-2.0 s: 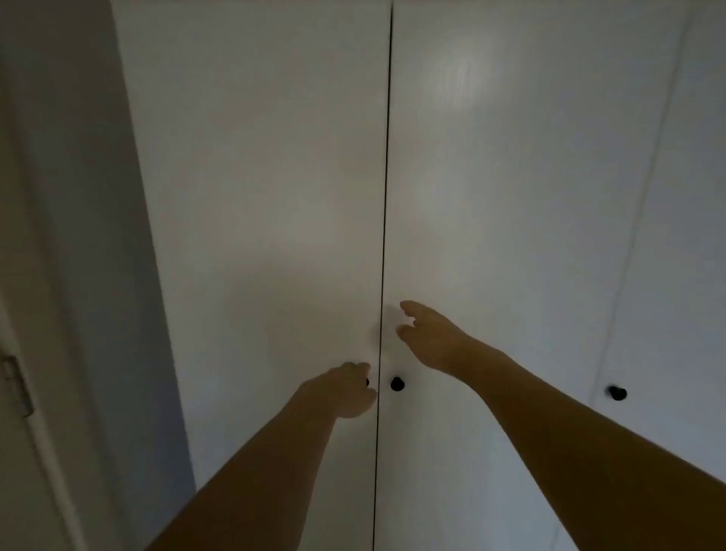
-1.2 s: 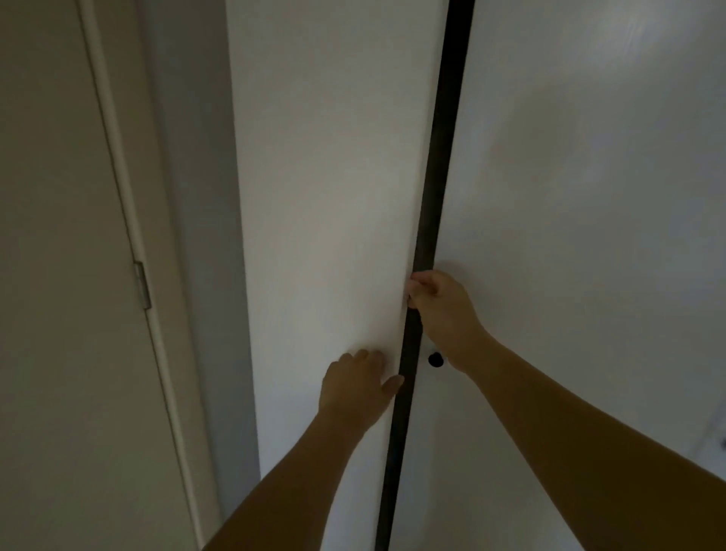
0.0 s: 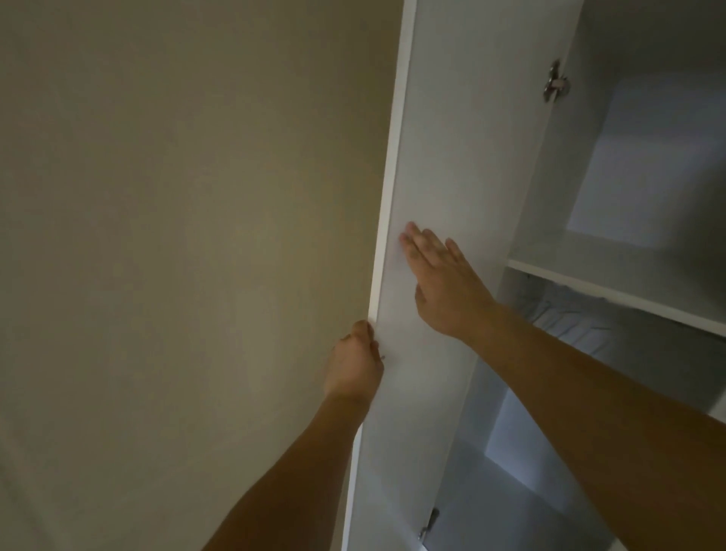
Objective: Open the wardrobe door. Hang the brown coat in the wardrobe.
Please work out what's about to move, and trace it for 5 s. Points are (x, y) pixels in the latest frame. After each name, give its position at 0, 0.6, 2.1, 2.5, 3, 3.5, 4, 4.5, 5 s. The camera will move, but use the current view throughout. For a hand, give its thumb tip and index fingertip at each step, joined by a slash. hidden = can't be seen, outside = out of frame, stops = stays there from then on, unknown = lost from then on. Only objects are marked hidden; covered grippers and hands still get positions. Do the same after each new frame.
white wardrobe door: (437, 250) (454, 251) (454, 251) hidden hidden hidden hidden hidden hidden
white wardrobe door: (718, 409) (718, 409) outside hidden hidden hidden outside stops
left hand: (371, 338)/(370, 341) (557, 315)/(536, 278) outside unknown
right hand: (423, 279)/(405, 229) (714, 274)/(709, 221) outside unknown

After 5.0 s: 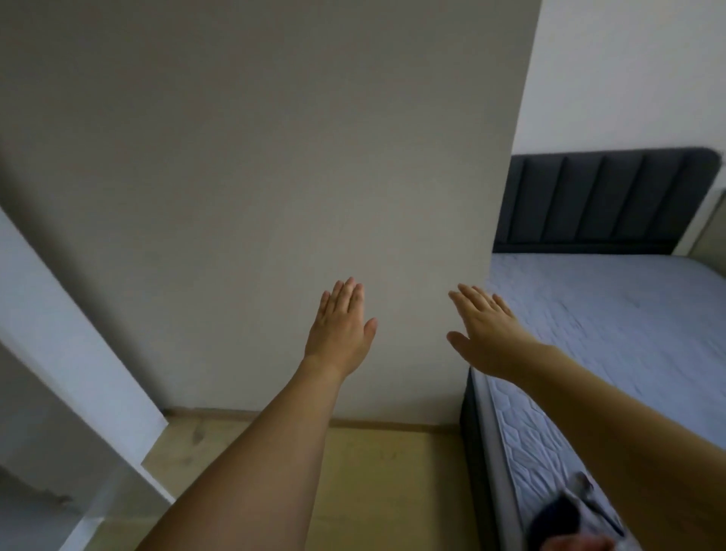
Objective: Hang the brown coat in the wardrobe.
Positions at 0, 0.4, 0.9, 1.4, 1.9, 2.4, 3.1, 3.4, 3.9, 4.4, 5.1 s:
left hand: (373, 311)/(356, 278) (534, 357)/(509, 323) (635, 451)/(601, 425) outside/(622, 550) (631, 540)/(613, 533) outside outside outside outside outside outside
right hand: (446, 325)/(451, 281) (635, 369)/(629, 322) outside/(721, 423) (694, 530)/(678, 511) (685, 535)/(673, 521) outside outside outside outside outside outside

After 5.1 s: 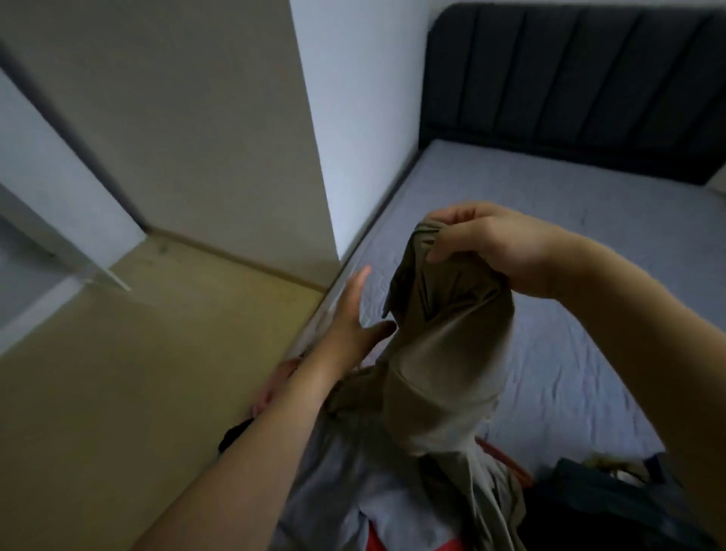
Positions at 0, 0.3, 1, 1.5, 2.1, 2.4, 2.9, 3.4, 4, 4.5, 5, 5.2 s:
brown coat: (442, 364) (322, 345) outside outside outside outside outside outside outside outside outside outside
left hand: (395, 323)/(377, 274) (276, 283)/(291, 285) unknown
right hand: (422, 258)/(424, 263) (252, 100)/(242, 113) outside unknown

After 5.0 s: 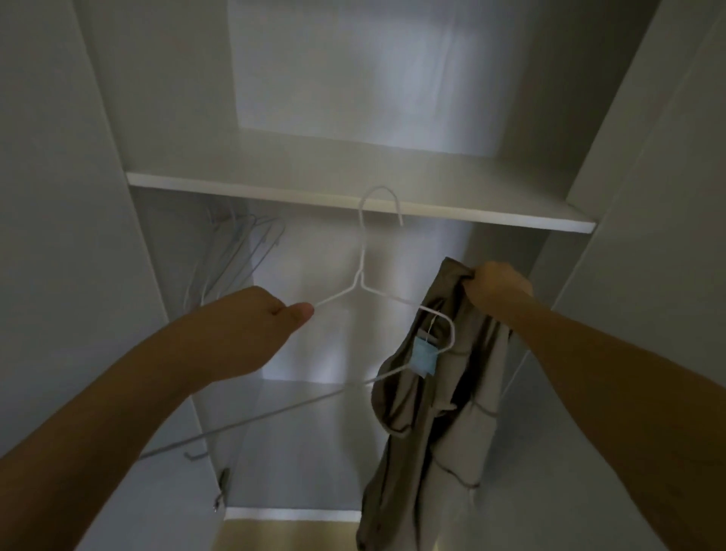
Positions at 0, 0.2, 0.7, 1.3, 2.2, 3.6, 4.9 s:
brown coat: (437, 409) (453, 401) (481, 391) (479, 360) (479, 379) (446, 319) (451, 206)
white wire hanger: (335, 341) (368, 343) (372, 325) (413, 305) (458, 287) (525, 179) (545, 40)
left hand: (310, 300)/(260, 332) (345, 295)/(300, 340) (342, 279)/(297, 336) (384, 266)/(353, 319) (428, 267)/(422, 288) (474, 98)/(483, 114) outside
right hand: (471, 278)/(479, 293) (483, 260)/(489, 279) (537, 227)/(532, 245) (584, 220)/(565, 232) (519, 244)/(524, 231) (535, 200)/(532, 223) (519, 104)/(508, 106)

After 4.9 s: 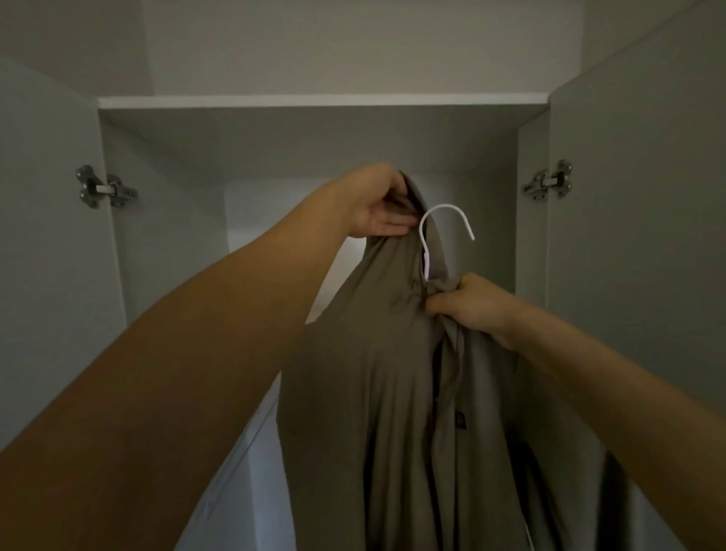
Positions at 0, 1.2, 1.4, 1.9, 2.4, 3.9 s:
brown coat: (397, 386) (429, 450) (442, 469) (406, 483) (474, 510) (446, 547)
white wire hanger: (428, 273) (451, 268) (488, 278) (473, 331) (496, 356) (565, 395)
left hand: (402, 196)/(413, 202) (377, 431)/(388, 432) (356, 410)/(363, 425) (395, 336)/(405, 343) (443, 337)/(462, 338) (419, 439)/(419, 437)
right hand: (423, 311)/(419, 309) (447, 296)/(445, 293) (481, 321)/(477, 303) (461, 387)/(428, 353) (441, 395)/(443, 386) (511, 449)/(505, 388)

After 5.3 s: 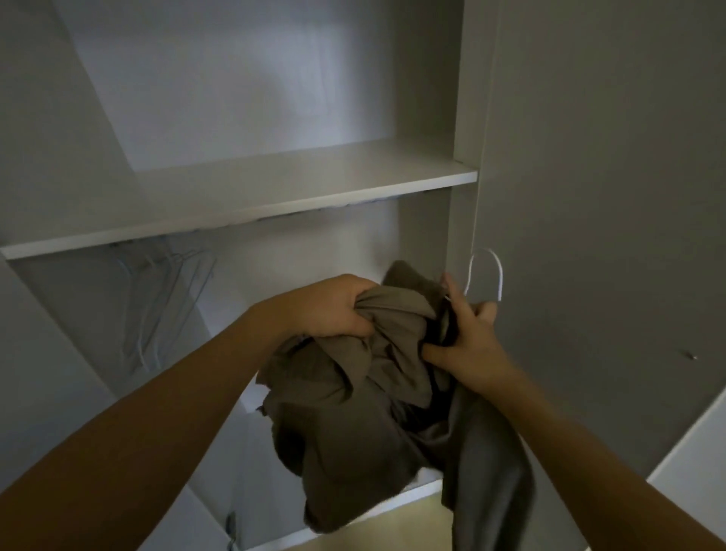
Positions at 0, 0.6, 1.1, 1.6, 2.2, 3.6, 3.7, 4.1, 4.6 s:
brown coat: (391, 392) (390, 397) (406, 389) (422, 394) (428, 401) (435, 399) (434, 403) (435, 415) (429, 418)
white wire hanger: (471, 278) (436, 287) (452, 287) (453, 289) (455, 295) (466, 282) (468, 285) (460, 298) (456, 307)
left hand: (372, 327)/(377, 320) (357, 337)/(320, 324) (353, 341)/(353, 330) (381, 365)/(390, 369) (389, 373)/(398, 387) (378, 427)/(383, 425) (371, 423)/(376, 422) (406, 364)/(408, 374) (370, 374)/(387, 361)
right hand: (414, 346)/(444, 269) (412, 314)/(412, 333) (431, 316)/(428, 323) (435, 314)/(430, 317) (437, 320)/(432, 325) (452, 316)/(435, 320) (454, 318)/(437, 323) (447, 332)/(432, 341) (439, 341)/(436, 347)

